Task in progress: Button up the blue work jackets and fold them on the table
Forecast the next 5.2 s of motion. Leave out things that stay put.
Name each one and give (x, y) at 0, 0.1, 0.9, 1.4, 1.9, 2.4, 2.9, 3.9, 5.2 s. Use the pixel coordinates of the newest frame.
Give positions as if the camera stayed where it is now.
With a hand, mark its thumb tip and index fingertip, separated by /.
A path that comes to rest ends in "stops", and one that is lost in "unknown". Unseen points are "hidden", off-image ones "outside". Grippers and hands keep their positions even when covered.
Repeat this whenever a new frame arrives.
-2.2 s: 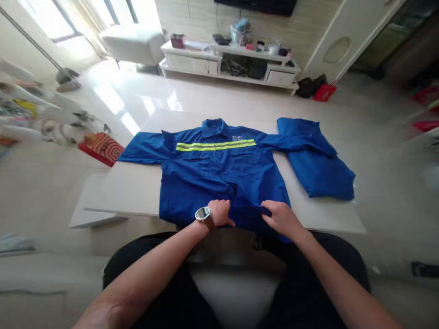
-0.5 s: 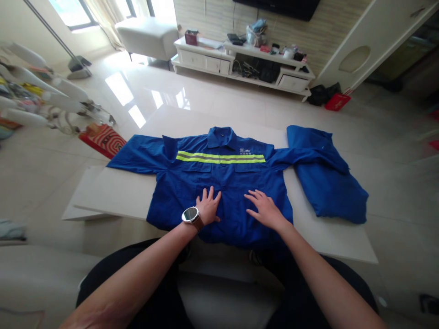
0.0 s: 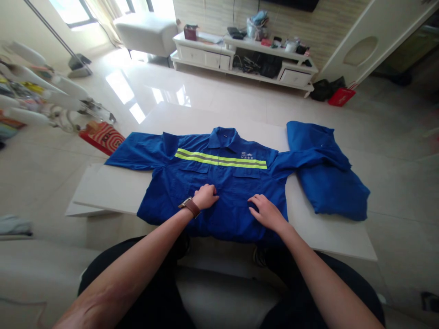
blue work jacket with reflective stripe: (217, 185) (218, 185) (220, 188) (220, 189) (220, 190) (221, 190) (220, 189) (219, 191) (217, 194)
left hand: (217, 197)/(215, 196) (217, 196)/(217, 197) (224, 198)/(220, 191) (219, 197)/(221, 195) (216, 195)/(220, 195) (217, 195)/(222, 197) (215, 199)/(220, 197) (217, 205)/(215, 210) (213, 200)/(220, 195)
right hand: (250, 207)/(246, 203) (243, 205)/(239, 200) (227, 195)/(225, 195) (220, 197)/(223, 195) (224, 195)/(222, 196) (224, 196)/(222, 196) (233, 191)/(230, 190) (227, 199)/(223, 199) (221, 202)/(219, 203)

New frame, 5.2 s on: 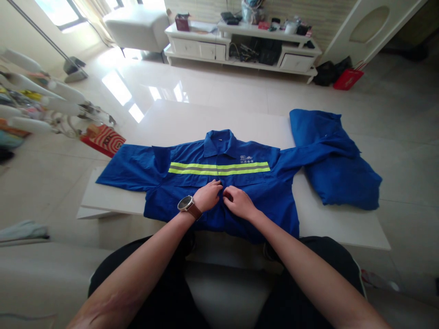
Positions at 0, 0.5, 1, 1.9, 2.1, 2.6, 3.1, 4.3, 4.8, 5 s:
left hand: (217, 196)/(224, 190) (218, 197)/(223, 192) (219, 196)/(224, 191) (229, 202)/(232, 200) (226, 200)/(232, 197) (224, 191)/(222, 187) (222, 188)/(224, 185) (226, 187)/(230, 185) stops
right hand: (225, 197)/(223, 199) (226, 201)/(222, 196) (226, 201)/(223, 197) (232, 193)/(223, 186) (231, 189)/(224, 187) (228, 191)/(226, 192) (234, 187)/(235, 187) (233, 186)/(229, 186) stops

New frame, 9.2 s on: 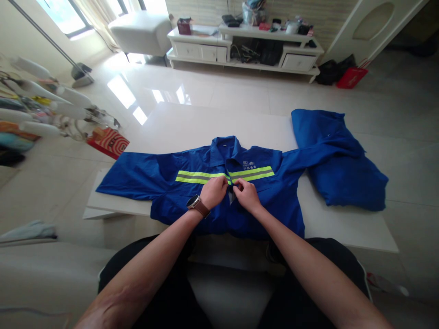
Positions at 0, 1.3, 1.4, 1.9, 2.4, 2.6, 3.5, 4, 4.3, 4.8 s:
blue work jacket with reflective stripe: (230, 193) (223, 193) (224, 191) (221, 183) (221, 173) (222, 172) (225, 174) (228, 168) (228, 164) (227, 164)
left hand: (226, 184)/(228, 186) (219, 211)/(214, 187) (220, 209)/(216, 183) (211, 210)/(208, 189) (215, 208)/(213, 179) (218, 211)/(215, 179) (213, 208)/(212, 175) (225, 219)/(223, 184) (223, 190)/(219, 168) (222, 202)/(219, 173)
right hand: (235, 187)/(233, 187) (239, 201)/(238, 190) (241, 209)/(238, 186) (243, 212)/(241, 187) (235, 201)/(232, 182) (228, 215)/(216, 202) (258, 210)/(258, 186) (258, 207)/(256, 183) (257, 189)/(259, 173) (253, 196)/(254, 176)

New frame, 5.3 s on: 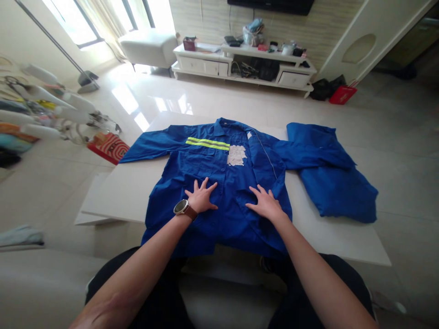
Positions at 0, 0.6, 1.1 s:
blue work jacket with reflective stripe: (225, 174) (226, 159) (222, 179)
left hand: (217, 208)/(217, 183) (223, 183)/(220, 161) (206, 246)/(214, 218)
right hand: (247, 203)/(251, 187) (243, 179)/(246, 165) (291, 229)/(286, 230)

